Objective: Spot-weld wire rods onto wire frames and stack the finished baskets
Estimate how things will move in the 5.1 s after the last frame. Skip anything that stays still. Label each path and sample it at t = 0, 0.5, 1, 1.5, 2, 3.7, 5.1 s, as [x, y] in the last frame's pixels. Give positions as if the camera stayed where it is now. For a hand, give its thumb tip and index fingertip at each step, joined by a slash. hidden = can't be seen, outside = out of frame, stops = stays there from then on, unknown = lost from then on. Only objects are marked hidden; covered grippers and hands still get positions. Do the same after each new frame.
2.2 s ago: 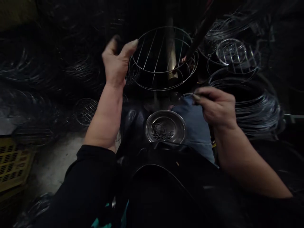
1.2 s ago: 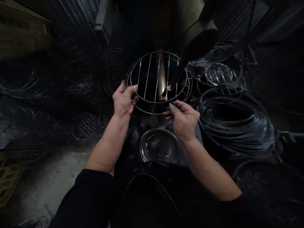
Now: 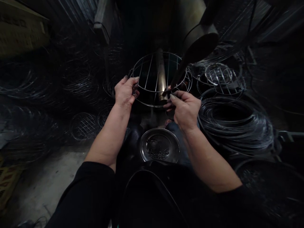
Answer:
round wire basket frame: [161, 79] [163, 78] [154, 83] [157, 82] [157, 79] hidden [156, 80]
short wire rod: hidden hidden [166, 142] [169, 102] [167, 100] hidden hidden
left hand: [138, 77]/[130, 73] [134, 72]/[128, 71] [134, 84]/[125, 85] [139, 88]/[129, 87] [139, 85]/[130, 80] unknown
right hand: [170, 94]/[170, 96] [157, 151]/[154, 149] [168, 142]/[164, 139] [170, 103]/[170, 101] [171, 99]/[170, 98] [158, 140]/[153, 138] [169, 100]/[167, 98]

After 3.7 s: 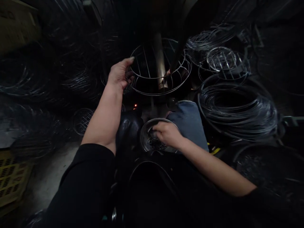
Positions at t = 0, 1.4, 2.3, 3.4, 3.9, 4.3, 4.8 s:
round wire basket frame: hidden [153, 66] [154, 64] hidden hidden hidden [154, 74]
right hand: [158, 129]/[153, 127] [167, 85]/[165, 84] [166, 84]/[167, 84] [163, 84]/[162, 82] [155, 135]/[156, 134] [160, 141]/[158, 140] [171, 90]/[167, 89]

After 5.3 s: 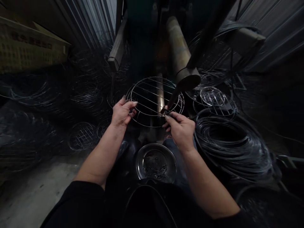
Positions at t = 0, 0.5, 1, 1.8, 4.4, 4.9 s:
left hand: [137, 103]/[129, 95] [138, 102]/[130, 94] [139, 100]/[132, 93] [140, 97]/[133, 93] unknown
right hand: [167, 116]/[165, 114] [167, 118]/[167, 118] [168, 115]/[168, 115] [165, 116]/[165, 116] [152, 168]/[152, 168] [152, 172]/[152, 170]

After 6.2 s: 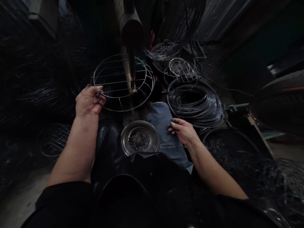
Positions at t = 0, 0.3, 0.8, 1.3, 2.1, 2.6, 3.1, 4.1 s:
round wire basket frame: [123, 82] [124, 81] [125, 81] [125, 81] [125, 80] [123, 79] [120, 77] [122, 75]
short wire rod: [170, 124] [170, 123] [168, 123] [167, 125] [167, 125] [135, 95] [133, 91] [133, 91]
left hand: [102, 88]/[93, 88] [102, 87]/[95, 87] [102, 87]/[94, 87] [102, 87]/[94, 88] [103, 85]/[96, 87] [102, 84]/[94, 85] [100, 84]/[92, 83] [101, 81]/[93, 80]
right hand: [171, 123]/[172, 120] [170, 125]/[172, 123] [168, 124]/[172, 124] [166, 126]/[171, 123] [168, 126]/[170, 124] [135, 95]/[136, 95] [133, 92]/[135, 94] [134, 93]/[137, 94]

